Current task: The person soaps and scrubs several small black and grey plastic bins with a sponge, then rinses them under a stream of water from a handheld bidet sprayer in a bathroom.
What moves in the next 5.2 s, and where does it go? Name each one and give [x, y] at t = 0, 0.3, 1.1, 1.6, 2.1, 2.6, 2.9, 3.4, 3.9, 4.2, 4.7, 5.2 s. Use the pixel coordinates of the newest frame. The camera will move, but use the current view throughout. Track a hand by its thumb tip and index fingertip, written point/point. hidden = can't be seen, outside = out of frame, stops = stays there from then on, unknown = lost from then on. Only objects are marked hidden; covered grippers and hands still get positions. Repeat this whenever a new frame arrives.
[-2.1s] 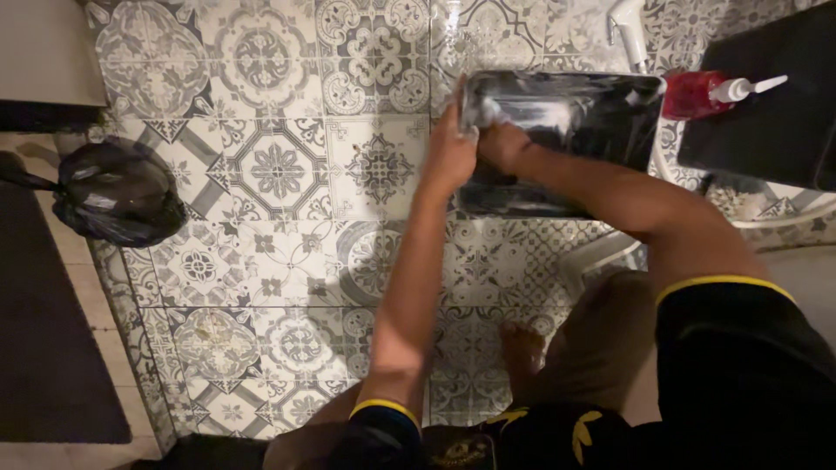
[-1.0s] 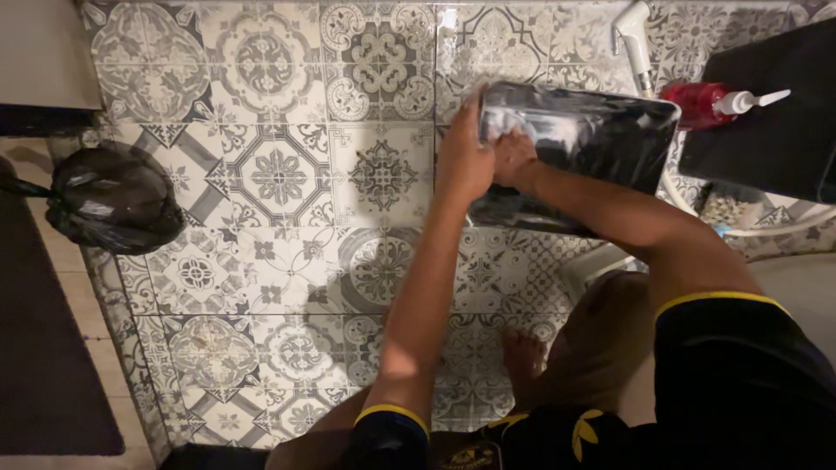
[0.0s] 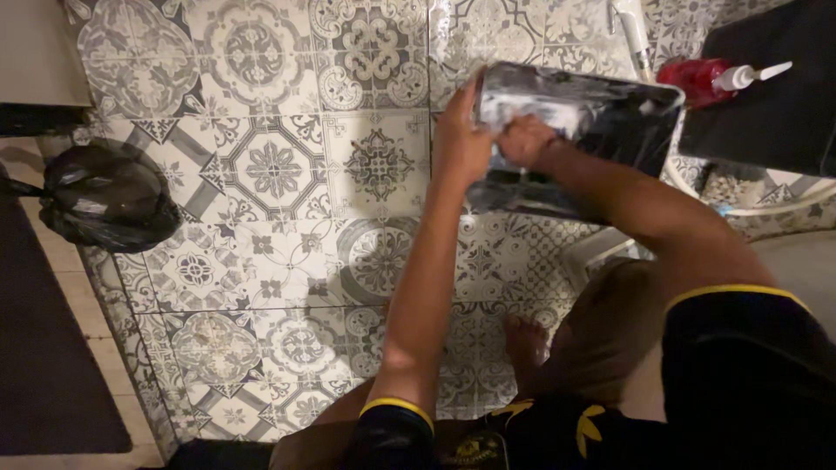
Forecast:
teal sponge: [503, 117] hidden hidden hidden hidden [505, 180] [491, 177] [563, 128] [527, 126] [509, 127] [493, 175] [546, 190]
left hand: [486, 126]/[480, 64] [487, 127]/[485, 67] [486, 123]/[485, 64] [489, 127]/[495, 63] [485, 128]/[493, 63] [481, 124]/[483, 76] [478, 125]/[487, 71] [483, 127]/[488, 77] [490, 132]/[499, 78] [491, 127]/[497, 77] [511, 110]/[501, 68] [509, 113]/[500, 67]
right hand: [502, 145]/[503, 140] [483, 156]/[479, 147] [478, 164]/[468, 153] [502, 177]/[488, 173] [488, 171]/[476, 166] [496, 181]/[492, 174] [492, 185]/[489, 177] [534, 157]/[540, 148] [516, 164]/[521, 160] [494, 158]/[498, 156] [483, 176]/[479, 166] [534, 195]/[533, 190]

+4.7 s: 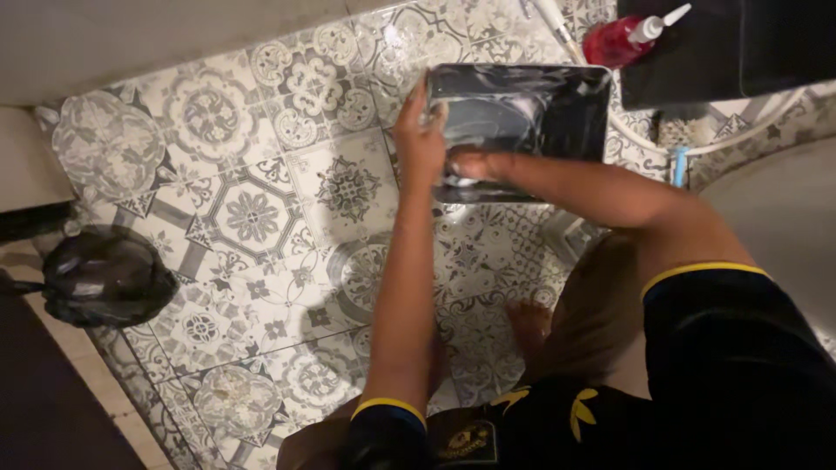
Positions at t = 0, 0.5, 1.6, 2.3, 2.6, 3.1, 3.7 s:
black plastic bin liner bucket: [519, 131] [514, 127] [485, 109] [445, 112] [426, 95] [456, 86] [460, 94]
teal sponge: [458, 172] [511, 175] [588, 80] [550, 90] [577, 99] [561, 131] [599, 107]
left hand: [445, 108]/[425, 74] [444, 111]/[425, 73] [413, 132]/[393, 78] [388, 151]/[360, 97] [357, 155]/[333, 134] [438, 170]/[430, 164] [462, 185]/[457, 173]
right hand: [448, 175]/[443, 168] [497, 181]/[497, 177] [573, 68]/[565, 62] [542, 105]/[540, 78] [562, 102]/[568, 80] [530, 142]/[546, 113] [569, 111]/[577, 90]

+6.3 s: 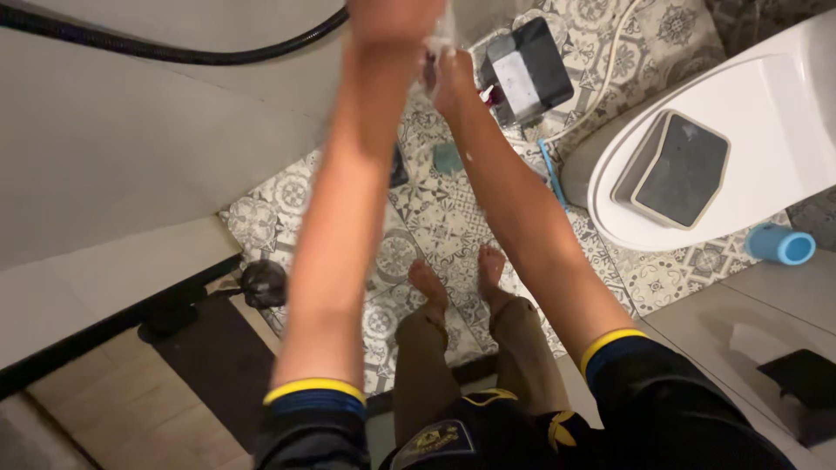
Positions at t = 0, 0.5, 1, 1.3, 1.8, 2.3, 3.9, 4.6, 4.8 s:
black plastic bin liner bucket: [397, 166] [397, 166] [397, 166] [397, 166] [373, 140] [372, 151] [448, 143] stops
blue toilet brush: [550, 170] [550, 170] [550, 170] [550, 170] [550, 170] [550, 170] [542, 188] [561, 281] [639, 319]
right hand: [446, 39]/[428, 41] [427, 10]/[431, 8] [453, 11]/[445, 6] [469, 43]/[449, 38] [432, 65]/[429, 71] [461, 120]/[459, 124] [539, 186]/[537, 188] [562, 287]/[559, 291] [646, 326]/[636, 322]

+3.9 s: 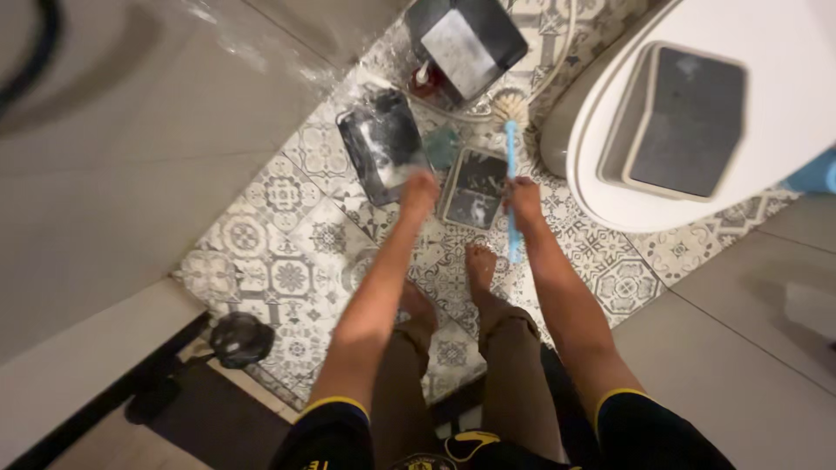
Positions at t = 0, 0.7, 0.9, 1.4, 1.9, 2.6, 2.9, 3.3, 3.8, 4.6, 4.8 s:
black plastic bin liner bucket: [383, 145] [383, 145] [383, 145] [383, 145] [383, 145] [383, 145] [383, 145] [383, 145] [383, 145] [376, 136] [368, 135]
blue toilet brush: [512, 176] [569, 303] [692, 330] outside outside outside stops
left hand: [434, 175]/[437, 183] [520, 278]/[514, 283] [631, 284]/[618, 287] outside outside outside [752, 187]/[745, 187] [452, 211]/[458, 210] [346, 209]/[347, 207] [385, 200]/[379, 184] [373, 192]/[370, 187]
right hand: [507, 176]/[505, 179] [556, 307]/[552, 311] [674, 331]/[661, 328] outside outside outside [787, 194]/[769, 196] [627, 163]/[629, 154] [418, 172]/[433, 145] [414, 178]/[418, 182] [432, 176]/[427, 171]

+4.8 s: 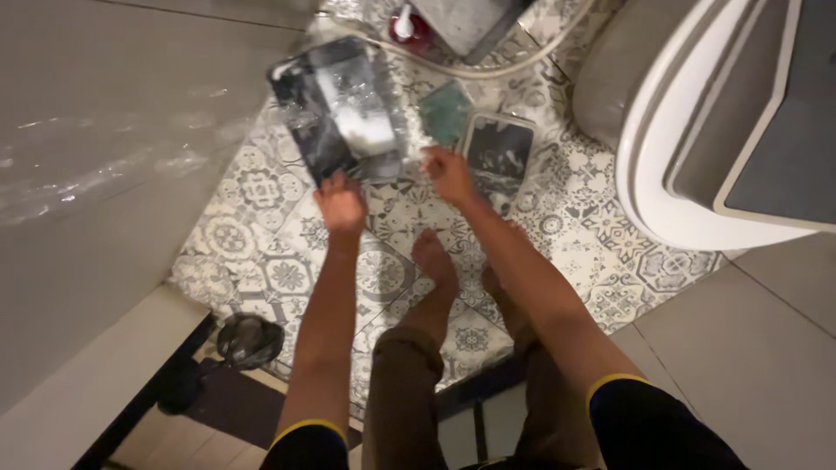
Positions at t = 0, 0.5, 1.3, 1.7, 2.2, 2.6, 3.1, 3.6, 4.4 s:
black plastic bin liner bucket: [340, 112] [331, 133] stops
grey bin lid with beige rim: [496, 155] [497, 167] [358, 235] [10, 153] outside outside [188, 269] [6, 240] outside
left hand: [355, 190]/[351, 183] [483, 171]/[462, 160] [264, 227]/[298, 240] [106, 119]/[154, 131] [83, 91]/[140, 80] [41, 102]/[96, 85] outside/[145, 262] outside/[65, 154] outside/[27, 172]
right hand: [429, 159]/[422, 152] [520, 168]/[520, 172] [438, 176]/[452, 156] [121, 226]/[147, 94] outside outside [397, 260]/[323, 232] [252, 319]/[276, 234] [81, 2]/outside

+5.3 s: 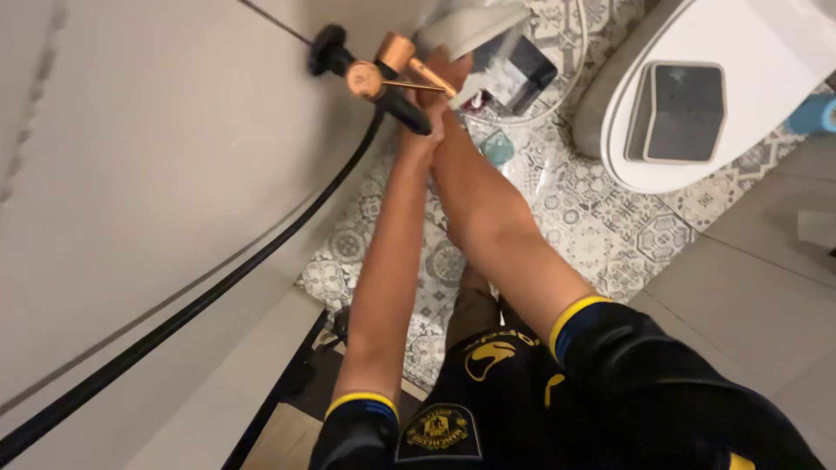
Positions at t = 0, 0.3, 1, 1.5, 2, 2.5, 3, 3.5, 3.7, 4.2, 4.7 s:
teal sponge: [496, 148] [496, 148] [496, 148] [496, 148] [496, 148] [496, 148] [496, 148] [491, 153] [510, 159] [474, 138] [432, 117]
grey bin lid with beige rim: [470, 33] [461, 60] [467, 115] [461, 134] [480, 155] [458, 114] [451, 109] [426, 113] [428, 120] [411, 169] [399, 197]
left hand: [445, 93]/[422, 69] [455, 124]/[468, 107] [443, 135]/[435, 130] [432, 175]/[435, 165] [447, 184]/[454, 187] [444, 162]/[412, 138] [452, 146]/[419, 133] [432, 140]/[400, 135] [434, 146]/[402, 145] [420, 197]/[382, 209] [408, 223]/[366, 233]
right hand: [427, 57]/[430, 60] [438, 81]/[444, 84] [438, 166]/[446, 146] [434, 123]/[427, 120] [498, 110]/[499, 70] [488, 172]/[489, 156] [522, 175]/[529, 173] [489, 165]/[502, 139] [505, 162]/[508, 155] [476, 132]/[465, 134] [426, 136]/[441, 112]

